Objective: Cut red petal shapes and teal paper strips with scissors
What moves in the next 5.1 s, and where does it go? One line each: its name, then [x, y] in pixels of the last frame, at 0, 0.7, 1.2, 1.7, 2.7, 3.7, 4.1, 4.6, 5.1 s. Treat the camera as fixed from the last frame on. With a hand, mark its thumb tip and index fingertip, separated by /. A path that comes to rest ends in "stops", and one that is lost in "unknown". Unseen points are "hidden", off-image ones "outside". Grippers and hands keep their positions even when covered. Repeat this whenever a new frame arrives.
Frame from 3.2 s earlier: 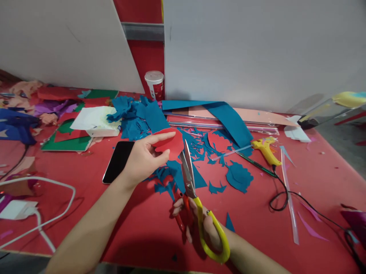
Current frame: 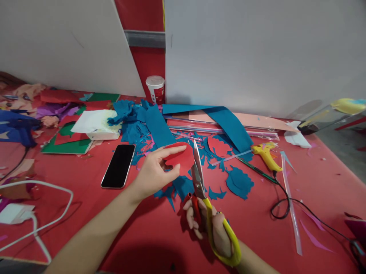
scissors with yellow and red handles: [201, 196] [201, 197] [202, 197] [202, 198] [203, 197] [203, 190] [197, 187] [198, 192] [199, 192]
red paper petal template: [181, 157] [181, 158] [182, 158] [183, 159] [187, 160] [179, 159] [177, 160] [174, 159] [172, 160]
left hand: [178, 165]/[185, 147] [179, 166]/[186, 148] [178, 166]/[186, 148] [180, 165]/[187, 147] [187, 167]/[188, 149] [175, 165]/[185, 149] [173, 166]/[184, 153] [171, 165]/[180, 151] [165, 167]/[179, 152]
right hand: [222, 212]/[185, 210] [219, 212]/[191, 217] [220, 212]/[194, 220] [217, 204]/[195, 218] [216, 207]/[196, 220] [199, 204]/[189, 199] [210, 205]/[184, 198] [222, 215]/[185, 201] [224, 214]/[188, 199]

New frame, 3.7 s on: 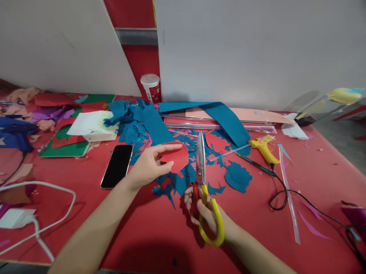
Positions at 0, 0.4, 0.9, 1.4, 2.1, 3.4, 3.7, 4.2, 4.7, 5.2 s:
scissors with yellow and red handles: [201, 186] [196, 183] [196, 189] [197, 188] [198, 188] [199, 188] [199, 187] [199, 188] [210, 179] [193, 181]
red paper petal template: [176, 157] [173, 158] [170, 157] [167, 157] [168, 158] [169, 160] [169, 160] [169, 161] [170, 157] [172, 161]
left hand: [172, 163]/[181, 146] [170, 164]/[181, 150] [167, 162]/[177, 149] [162, 165]/[176, 150] [164, 167]/[179, 151] [164, 168]/[180, 152] [166, 169]/[181, 153] [165, 168]/[180, 153] [168, 159]/[178, 149] [172, 158]/[175, 137]
right hand: [197, 199]/[187, 196] [208, 201]/[183, 195] [220, 209]/[184, 198] [221, 208]/[187, 195] [224, 207]/[188, 199] [224, 204]/[191, 211] [222, 203]/[193, 213] [214, 198]/[196, 213] [200, 185]/[202, 186] [196, 191]/[200, 181]

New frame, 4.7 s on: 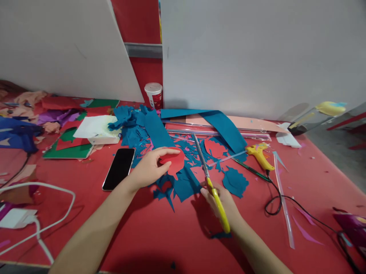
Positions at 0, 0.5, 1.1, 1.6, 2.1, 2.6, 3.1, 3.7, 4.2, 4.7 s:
scissors with yellow and red handles: [209, 183] [193, 185] [196, 197] [196, 197] [196, 197] [196, 197] [196, 197] [195, 192] [208, 173] [209, 173]
red paper petal template: [173, 161] [174, 164] [191, 187] [193, 191] [187, 195] [187, 195] [187, 195] [187, 195] [187, 195] [173, 159]
teal paper petal cutout: hidden hidden [186, 183] [179, 174] [188, 184] [216, 171] [232, 181] [238, 179] stops
wide teal paper strip: [157, 131] [157, 131] [157, 131] [157, 131] [157, 131] [157, 131] [157, 131] [161, 145] [167, 150] [173, 93]
left hand: [169, 163]/[179, 153] [173, 161]/[176, 142] [187, 192]/[195, 174] [185, 173]/[186, 164] [190, 184]/[195, 171] [183, 175]/[189, 168] [163, 165]/[165, 155] [160, 151]/[158, 142] [166, 150]/[166, 136] [167, 130]/[172, 110]
right hand: [199, 189]/[201, 190] [195, 195]/[199, 185] [198, 194]/[196, 189] [201, 191]/[200, 188] [201, 192]/[195, 189] [227, 177]/[221, 173] [223, 188]/[222, 186] [205, 199]/[198, 190] [215, 186]/[213, 184] [213, 184]/[214, 183]

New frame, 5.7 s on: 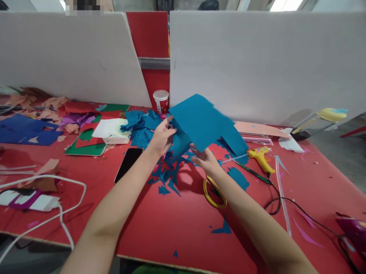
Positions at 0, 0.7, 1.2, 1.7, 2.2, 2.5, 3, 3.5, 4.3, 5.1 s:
red paper petal template: hidden hidden hidden hidden hidden [170, 122] [163, 120] [185, 147] [194, 156] [186, 171]
wide teal paper strip: [197, 122] [191, 153] [192, 153] [192, 147] [192, 149] [184, 155] [182, 154] [185, 161] [184, 152] [178, 147]
left hand: [180, 128]/[181, 116] [175, 156]/[177, 147] [173, 147]/[177, 144] [172, 131]/[176, 130] [170, 122]/[169, 115] [165, 118]/[163, 113] [160, 114]/[158, 117] [183, 137]/[181, 137] [185, 161]/[185, 156] [172, 151]/[175, 151]
right hand: [190, 157]/[189, 147] [199, 161]/[196, 152] [200, 161]/[195, 154] [200, 163]/[194, 154] [199, 163]/[192, 157] [195, 167]/[187, 164] [194, 168]/[186, 165] [196, 159]/[191, 160] [199, 157]/[199, 161] [191, 168]/[194, 172]

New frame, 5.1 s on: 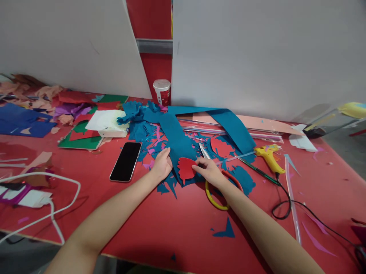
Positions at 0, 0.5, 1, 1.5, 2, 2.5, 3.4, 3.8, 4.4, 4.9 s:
red paper petal template: [186, 168] [189, 162] [190, 161] [189, 162] [190, 163] [189, 162] [190, 162] [191, 165] stops
left hand: [172, 147]/[176, 147] [181, 154]/[186, 155] [178, 151]/[185, 153] [188, 162]/[189, 157] [187, 160]/[187, 159] [182, 153]/[183, 159] [186, 159]/[186, 157] [189, 167]/[187, 163] [190, 165]/[191, 160] [189, 166]/[189, 164]
right hand: [192, 165]/[195, 170] [195, 161]/[198, 166] [196, 161]/[201, 165] [195, 162]/[199, 163] [194, 162]/[197, 164] [194, 163]/[198, 165] [197, 161]/[202, 165] [197, 162]/[202, 159] [196, 163]/[194, 157] [196, 163]/[199, 162]

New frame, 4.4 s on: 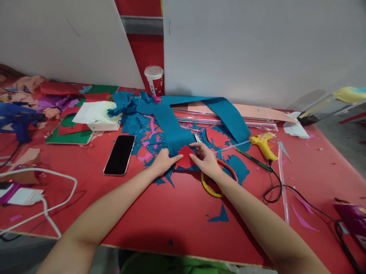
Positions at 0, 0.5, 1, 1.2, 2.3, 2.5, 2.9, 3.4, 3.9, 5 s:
red paper petal template: [185, 157] [185, 157] [187, 156] [187, 156] [185, 155] [184, 154] [184, 155] [185, 155] [185, 155] outside
wide teal paper strip: [172, 129] [172, 130] [172, 129] [173, 129] [170, 128] [170, 126] [170, 126] [172, 124] [173, 124] [125, 34]
left hand: [184, 156]/[186, 151] [184, 157]/[184, 155] [182, 155]/[181, 142] [183, 157]/[186, 152] [180, 156]/[183, 148] [180, 156]/[184, 148] [181, 156]/[184, 148] [181, 156]/[183, 148] [181, 156]/[183, 148] [154, 14]/outside
right hand: [191, 154]/[189, 148] [191, 154]/[194, 152] [192, 151]/[187, 149] [191, 153]/[186, 149] [216, 177]/[214, 167] [226, 171]/[222, 165] [236, 170]/[232, 164] [240, 165]/[237, 161] [236, 168]/[237, 162] [233, 163]/[231, 162]

